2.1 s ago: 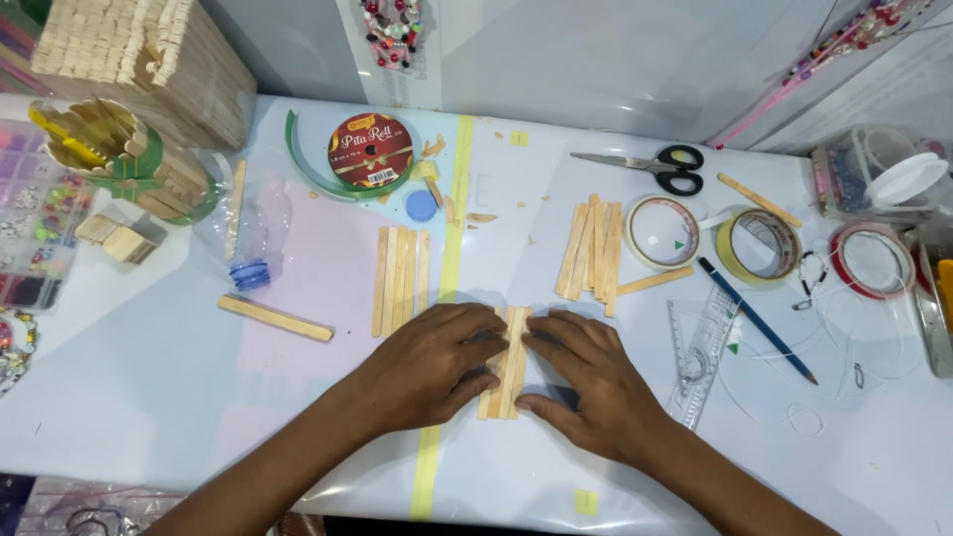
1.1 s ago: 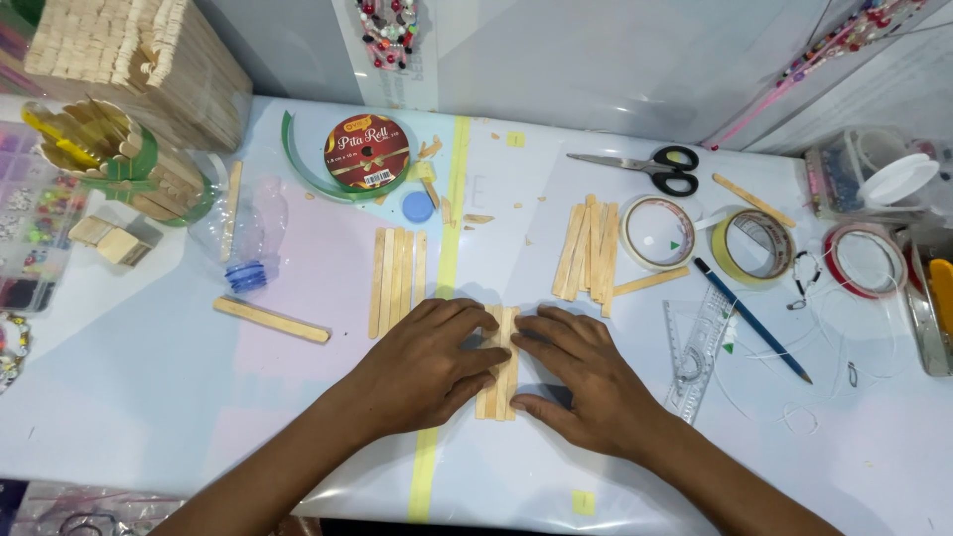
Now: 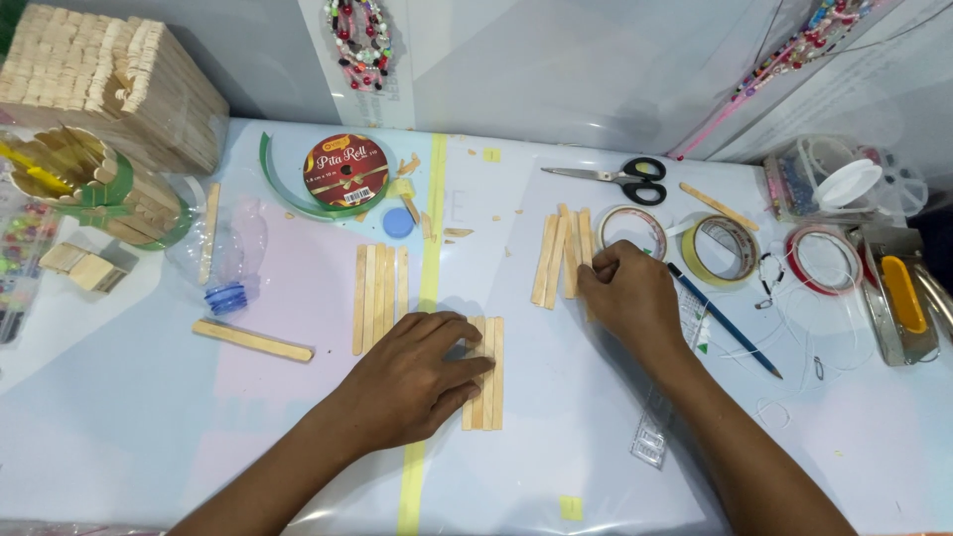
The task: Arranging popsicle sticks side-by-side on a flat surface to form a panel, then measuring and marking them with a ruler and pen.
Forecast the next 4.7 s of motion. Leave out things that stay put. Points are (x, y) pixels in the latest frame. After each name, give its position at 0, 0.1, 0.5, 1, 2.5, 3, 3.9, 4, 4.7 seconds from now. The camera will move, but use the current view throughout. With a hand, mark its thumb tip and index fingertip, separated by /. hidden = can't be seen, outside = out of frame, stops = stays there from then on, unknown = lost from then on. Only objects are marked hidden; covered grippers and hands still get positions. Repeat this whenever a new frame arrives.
wooden popsicle stick: hidden (586, 283) (568, 313) (527, 382) (505, 372) stops
left hand: (477, 383)/(486, 371) (475, 382)/(485, 372) (476, 382)/(485, 370) (476, 381)/(485, 369) (476, 382)/(486, 370) (476, 381)/(486, 364) (479, 386)/(489, 362) (481, 386)/(486, 361) (475, 375)/(479, 349)
right hand: (584, 273)/(594, 272) (593, 274)/(596, 275) (569, 320)/(573, 315) (532, 411)/(523, 367) (503, 409)/(506, 321) (505, 409)/(507, 323) (512, 398)/(513, 319) (541, 349)/(532, 305) (565, 270)/(578, 269)

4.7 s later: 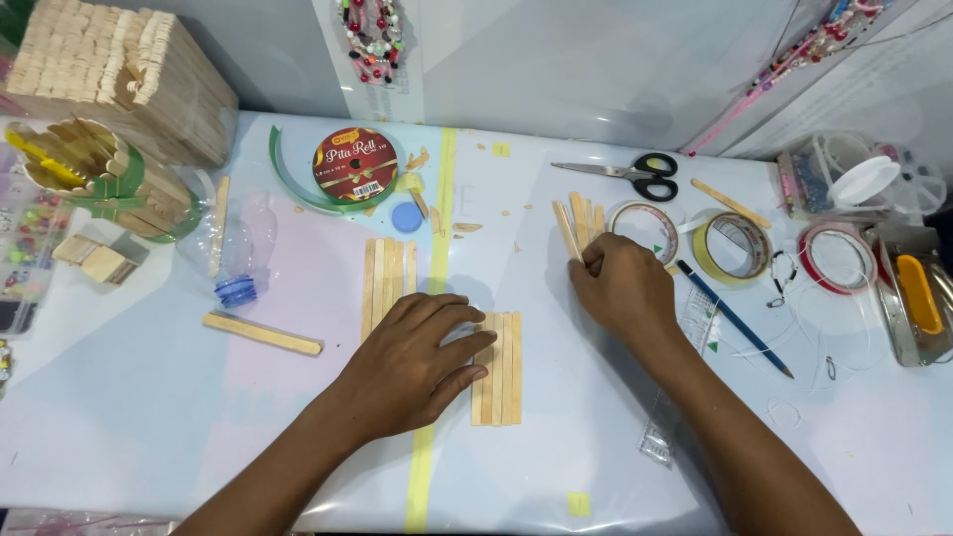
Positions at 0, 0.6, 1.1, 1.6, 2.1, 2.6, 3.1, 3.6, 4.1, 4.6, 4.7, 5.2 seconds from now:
wooden popsicle stick: (570, 243) (595, 258) (629, 275) (571, 374) (557, 367) (533, 365) stops
wooden popsicle stick: hidden hidden hidden hidden hidden hidden hidden hidden hidden hidden (609, 276) (557, 361)
left hand: (484, 370)/(489, 344) (480, 364)/(486, 343) (474, 362)/(480, 347) (475, 365)/(482, 348) (488, 390)/(494, 351) (493, 396)/(496, 357) (493, 399)/(500, 357) (495, 399)/(500, 357) (502, 404)/(516, 358) (499, 397)/(510, 354) stops
right hand: (575, 266)/(587, 265) (610, 284)/(617, 273) (620, 267)/(616, 294) (588, 363)/(586, 320) (555, 415)/(548, 326) (527, 417)/(531, 305) (528, 408)/(524, 311) (527, 407)/(522, 311) (600, 282)/(612, 277) (610, 283)/(615, 292) (609, 287)/(613, 294) (567, 384)/(570, 374)

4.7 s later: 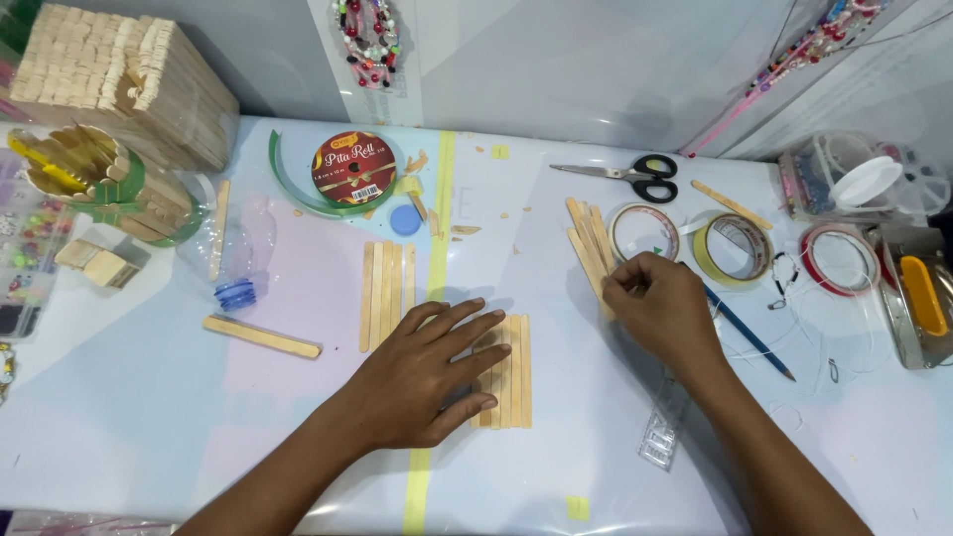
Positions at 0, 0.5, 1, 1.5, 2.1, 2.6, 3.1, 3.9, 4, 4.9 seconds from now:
wooden popsicle stick: (608, 278) (555, 364) (547, 371) (539, 372) stops
wooden popsicle stick: hidden hidden hidden hidden hidden hidden hidden (609, 258) (610, 258) (634, 275)
right hand: (608, 289)/(612, 297) (566, 388)/(569, 377) (550, 404)/(549, 314) (541, 410)/(541, 304) (538, 410)/(538, 303) (538, 408)/(538, 303) (608, 295)/(624, 298) (636, 302)/(641, 287) (643, 301)/(648, 292) (664, 304)/(669, 308)

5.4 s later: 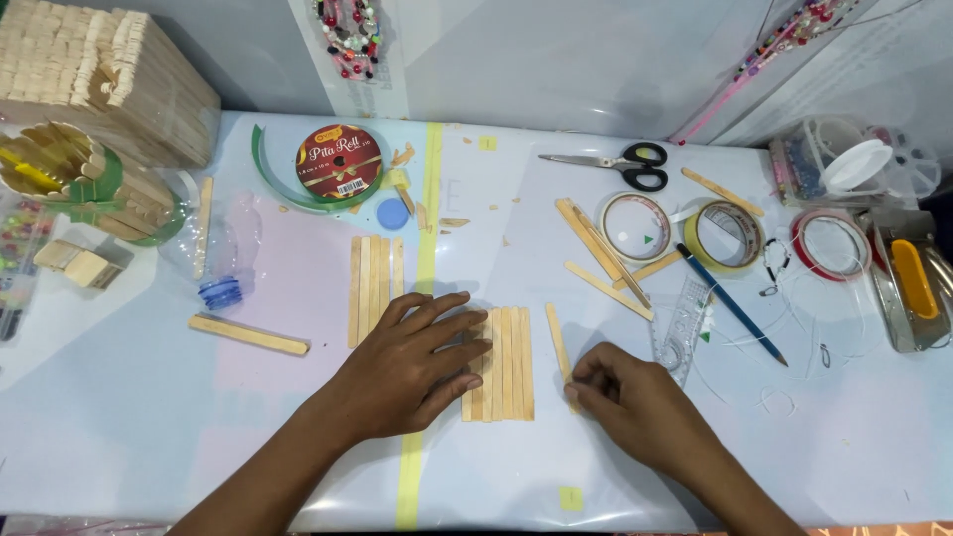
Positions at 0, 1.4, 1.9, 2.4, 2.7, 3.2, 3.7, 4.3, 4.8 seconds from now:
wooden popsicle stick: (561, 354) (539, 362) stops
wooden popsicle stick: hidden hidden hidden hidden hidden (623, 260) (577, 342) (563, 358) (567, 336)
wooden popsicle stick: hidden hidden hidden hidden hidden (618, 256) (573, 334) (560, 338) (579, 335)
right hand: (571, 393)/(578, 394) (550, 404)/(538, 313) (547, 403)/(537, 310) (614, 287)/(615, 266) (627, 291)/(633, 279) (641, 283)/(637, 279) (593, 371)/(586, 352) (565, 370)/(575, 329) (587, 355)/(588, 327)

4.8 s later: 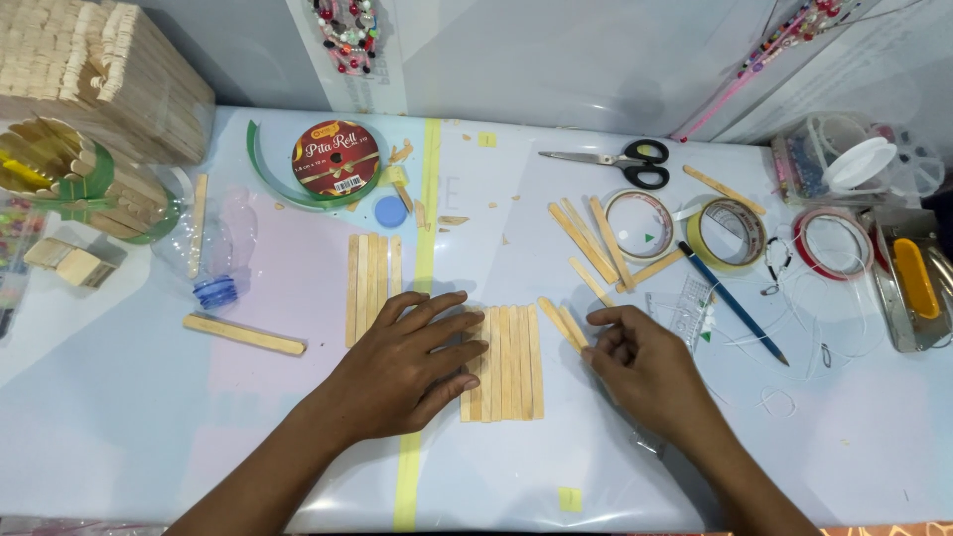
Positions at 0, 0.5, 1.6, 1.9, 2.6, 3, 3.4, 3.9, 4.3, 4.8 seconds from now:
wooden popsicle stick: (567, 335) (571, 336) (538, 354) (535, 356) (552, 334) (565, 353) (564, 354) (551, 359) stops
wooden popsicle stick: (579, 335) (624, 322) stops
left hand: (473, 376)/(482, 352) (473, 374)/(482, 353) (509, 350)/(505, 350) (508, 352)/(500, 355) (503, 329)/(496, 304) (474, 356)/(477, 342) (477, 381)/(479, 356) (482, 387)/(484, 353) (484, 388)/(484, 355) (492, 405)/(515, 363)
right hand: (587, 353)/(588, 325) (585, 366)/(599, 355) (573, 357)/(579, 359) (563, 357)/(575, 358) (580, 364)/(577, 362) (588, 366)/(583, 346) (576, 383)/(559, 326) (559, 391)/(550, 320) (553, 393)/(543, 324) (548, 388)/(531, 358)

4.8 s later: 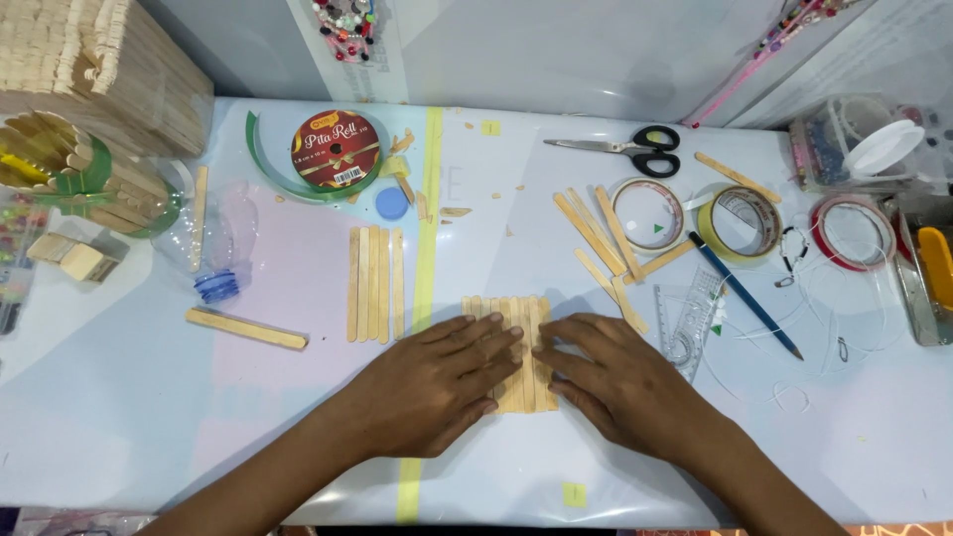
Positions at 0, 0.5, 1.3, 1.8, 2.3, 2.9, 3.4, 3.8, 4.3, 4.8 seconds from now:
panel of wooden popsicle sticks: (508, 354) (507, 355) (504, 333) stops
wooden popsicle stick: (509, 354) (508, 355) (504, 333) stops
wooden popsicle stick: (518, 354) (517, 355) (513, 333) stops
wooden popsicle stick: (529, 354) (528, 355) (523, 333) stops
wooden popsicle stick: (538, 354) (537, 355) (534, 333) stops
wooden popsicle stick: (548, 354) (548, 355) (543, 331) stops
wooden popsicle stick: (631, 320) (631, 320) (631, 320) (634, 307) (579, 325) (564, 328) (554, 328) stops
wooden popsicle stick: (610, 292) (610, 292) (610, 292) (610, 292) (610, 292) (610, 292) (606, 293) (603, 294) (599, 295) (588, 316)
left hand: (494, 402)/(518, 359) (480, 464)/(509, 376) (474, 443)/(506, 347) (463, 387)/(483, 307) (456, 344)/(472, 313) (441, 327)/(459, 316) stops
right hand: (551, 384)/(534, 354) (543, 455)/(533, 363) (549, 405)/(548, 326) (637, 310)/(645, 326) (594, 306)/(588, 291) (575, 352)/(558, 281) (558, 353)/(546, 278) (561, 346)/(550, 273) (612, 323)/(614, 312) (610, 343)/(574, 294)

